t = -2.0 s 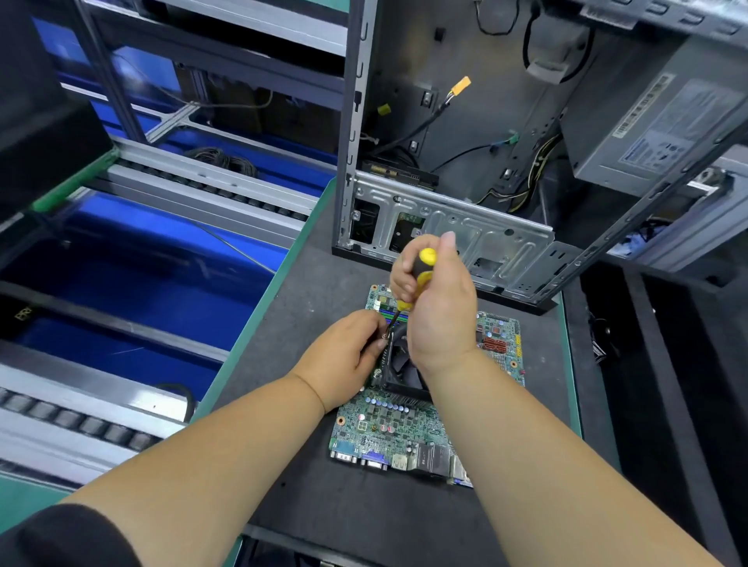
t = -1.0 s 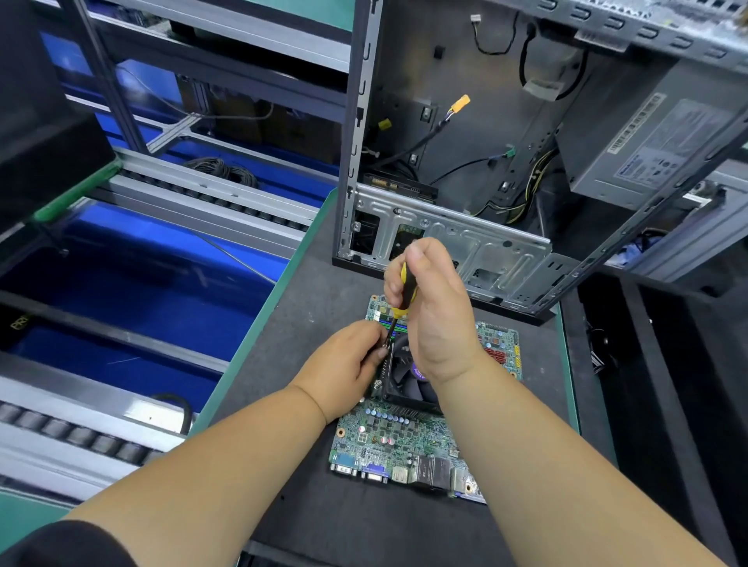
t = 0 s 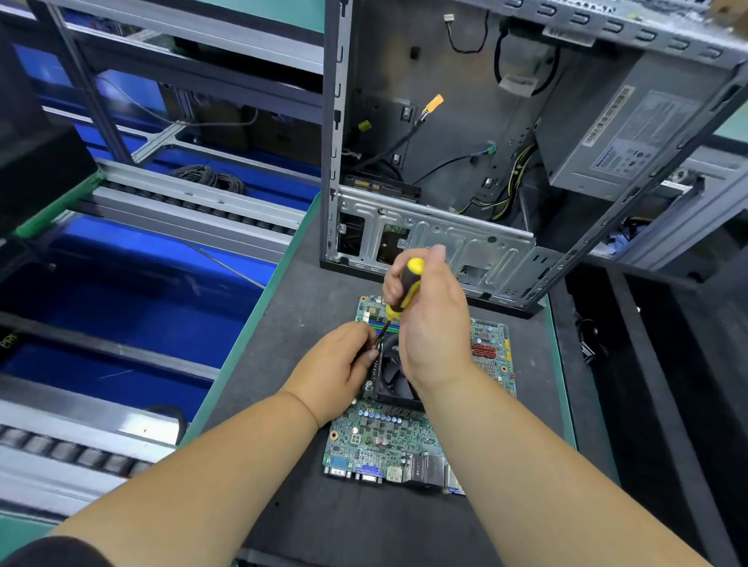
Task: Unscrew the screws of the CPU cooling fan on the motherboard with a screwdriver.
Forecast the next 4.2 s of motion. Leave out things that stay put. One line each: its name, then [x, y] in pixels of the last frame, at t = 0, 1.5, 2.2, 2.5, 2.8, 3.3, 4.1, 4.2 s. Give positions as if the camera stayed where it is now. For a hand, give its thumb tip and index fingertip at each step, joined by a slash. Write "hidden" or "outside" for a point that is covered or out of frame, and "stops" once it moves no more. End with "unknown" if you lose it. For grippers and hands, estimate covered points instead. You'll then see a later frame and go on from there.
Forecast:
yellow and black screwdriver: [400, 299] [394, 293] [390, 287] [386, 300] [403, 291] [389, 303] [377, 308] [386, 296]
right hand: [426, 247]/[391, 276] [393, 232]/[384, 281] [388, 235]/[380, 281] [394, 257]/[385, 271] [408, 235]/[389, 277] [407, 254]/[387, 270] [387, 255]/[359, 285] [386, 240]/[366, 287]

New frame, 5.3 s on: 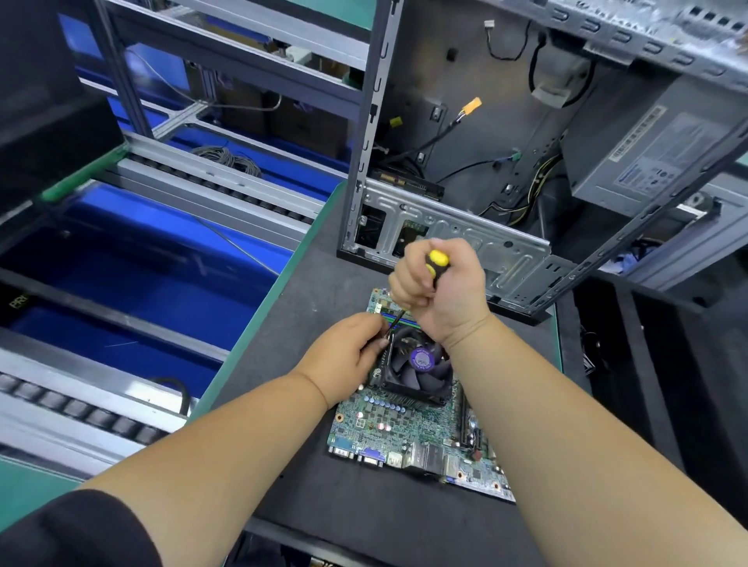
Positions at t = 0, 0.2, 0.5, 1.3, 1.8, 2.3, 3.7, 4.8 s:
yellow and black screwdriver: [421, 290] [432, 308] [440, 331] [409, 334] [404, 341] [397, 328] [394, 348] [399, 340]
left hand: [383, 336]/[376, 340] [382, 338]/[380, 339] [376, 350]/[382, 340] [381, 375]/[375, 373] [382, 375]/[377, 368] [388, 338]/[399, 314] [400, 361]/[395, 349] [375, 385]/[374, 373]
right hand: [419, 244]/[425, 284] [433, 254]/[430, 306] [449, 281]/[452, 324] [400, 290]/[400, 328] [383, 303]/[402, 338] [389, 279]/[371, 293] [373, 277]/[381, 337] [394, 284]/[395, 311]

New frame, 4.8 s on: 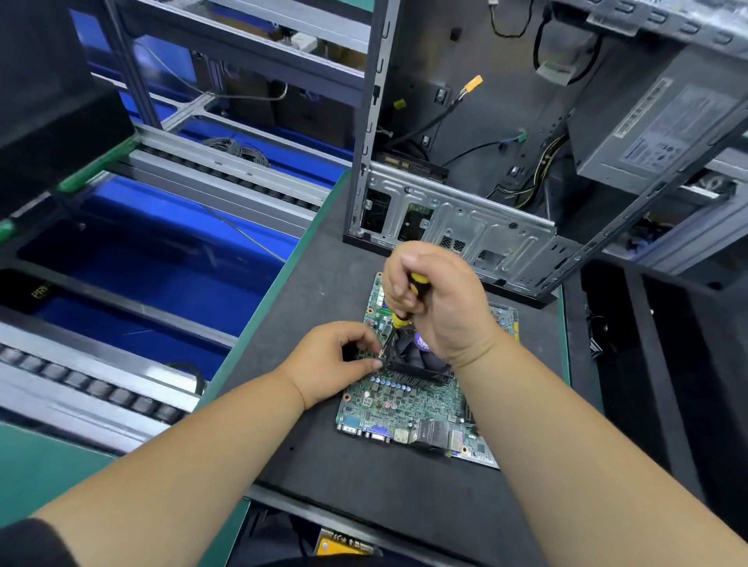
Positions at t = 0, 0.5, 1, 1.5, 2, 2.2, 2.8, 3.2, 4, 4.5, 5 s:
yellow and black screwdriver: [402, 316] [398, 313] [395, 311] [397, 312] [393, 304] [399, 313] [411, 305] [421, 302] [507, 353] [524, 367] [578, 358]
left hand: [381, 364]/[380, 352] [381, 362]/[379, 352] [378, 361]/[374, 353] [379, 361]/[373, 353] [377, 364]/[371, 355] [377, 363]/[373, 354] [377, 363]/[374, 353] [377, 363]/[375, 354] [447, 391]/[451, 298] [445, 386]/[446, 314] [442, 389]/[446, 307]
right hand: [398, 261]/[398, 287] [409, 252]/[390, 289] [415, 265]/[391, 280] [409, 262]/[398, 281] [390, 255]/[370, 277] [408, 262]/[399, 282] [415, 258]/[410, 278] [422, 244]/[406, 302] [492, 360]/[494, 367] [496, 363]/[486, 352] [562, 357]/[561, 343]

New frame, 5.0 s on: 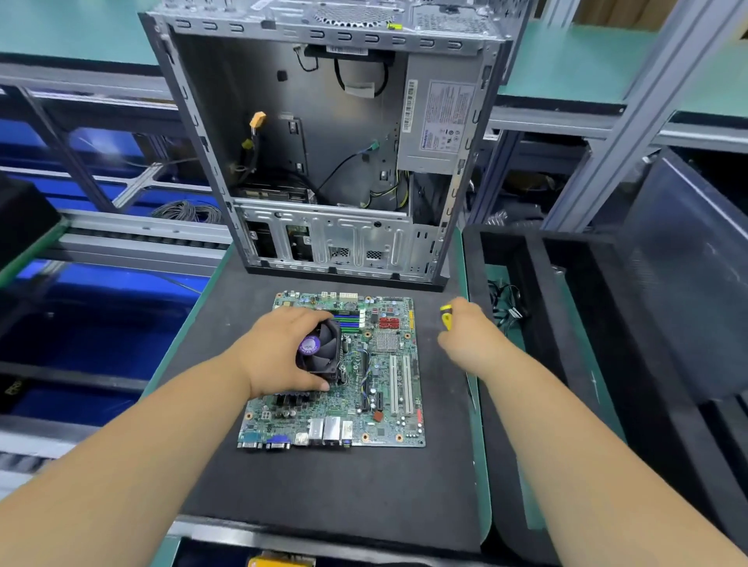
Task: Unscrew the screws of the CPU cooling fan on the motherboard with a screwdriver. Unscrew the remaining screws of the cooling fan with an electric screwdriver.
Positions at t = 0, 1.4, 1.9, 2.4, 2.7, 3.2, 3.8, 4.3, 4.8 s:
yellow and black screwdriver: [451, 330] [490, 355] stops
blue corded electric screwdriver: hidden outside outside outside outside [30, 506] [297, 314] [350, 282] [357, 281]
left hand: [330, 388]/[330, 312] outside outside outside outside [96, 430]/[128, 435] [215, 324]/[229, 318] [324, 385]/[308, 322] [344, 383]/[337, 318]
right hand: [448, 332]/[448, 320] [81, 429]/[82, 415] [33, 483]/[32, 476] [8, 508]/[0, 507] [5, 539]/outside [123, 463]/[78, 421] [270, 316]/[268, 288] [350, 224]/[338, 260] [361, 233]/[355, 262]

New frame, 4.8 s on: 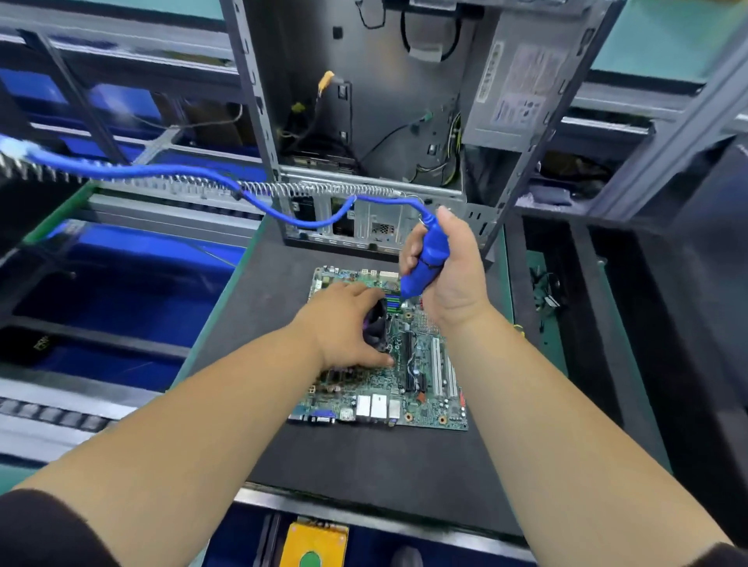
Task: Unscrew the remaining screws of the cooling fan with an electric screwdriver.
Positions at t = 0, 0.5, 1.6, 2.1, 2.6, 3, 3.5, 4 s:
blue corded electric screwdriver: [427, 262] [416, 266] [407, 266] [405, 269] [394, 269] [400, 263] [398, 262] [393, 264]
right hand: [430, 211]/[417, 241] [419, 220]/[407, 254] [400, 226]/[396, 272] [411, 225]/[394, 261] [394, 231]/[388, 268] [403, 225]/[395, 260] [399, 222]/[394, 259] [396, 218]/[387, 256]

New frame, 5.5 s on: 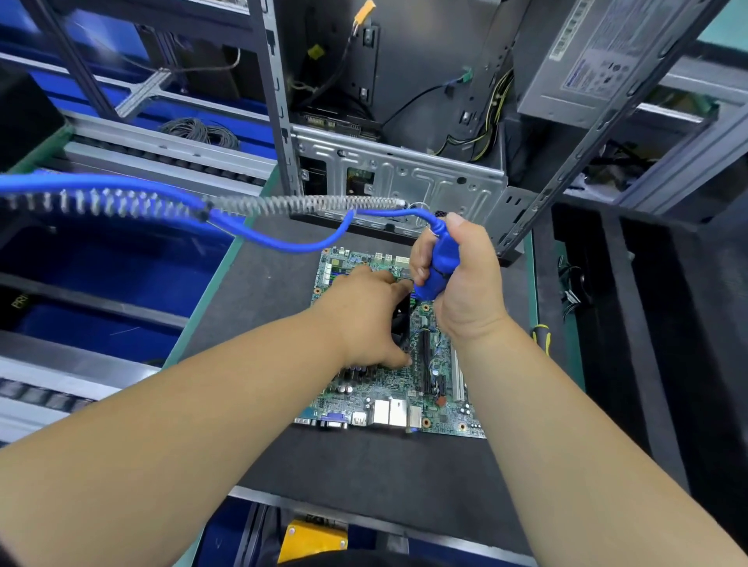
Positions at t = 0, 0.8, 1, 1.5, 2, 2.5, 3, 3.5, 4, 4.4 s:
blue corded electric screwdriver: [439, 267] [461, 301] [459, 306] [453, 308] [456, 310] [438, 317] [462, 310] [464, 316] [484, 313] [515, 312]
left hand: [411, 361]/[404, 299] [415, 364]/[405, 288] [420, 372]/[405, 291] [420, 367]/[403, 305] [423, 365]/[400, 316] [416, 360]/[396, 346] [424, 370]/[407, 315] [430, 374]/[411, 318] [425, 377]/[403, 314] [430, 389]/[410, 302]
right hand: [443, 218]/[426, 263] [470, 244]/[447, 303] [468, 252]/[442, 302] [464, 259]/[435, 310] [458, 264]/[434, 313] [424, 278]/[410, 316] [471, 260]/[440, 308] [469, 270]/[449, 316] [501, 261]/[462, 313] [538, 259]/[492, 307]

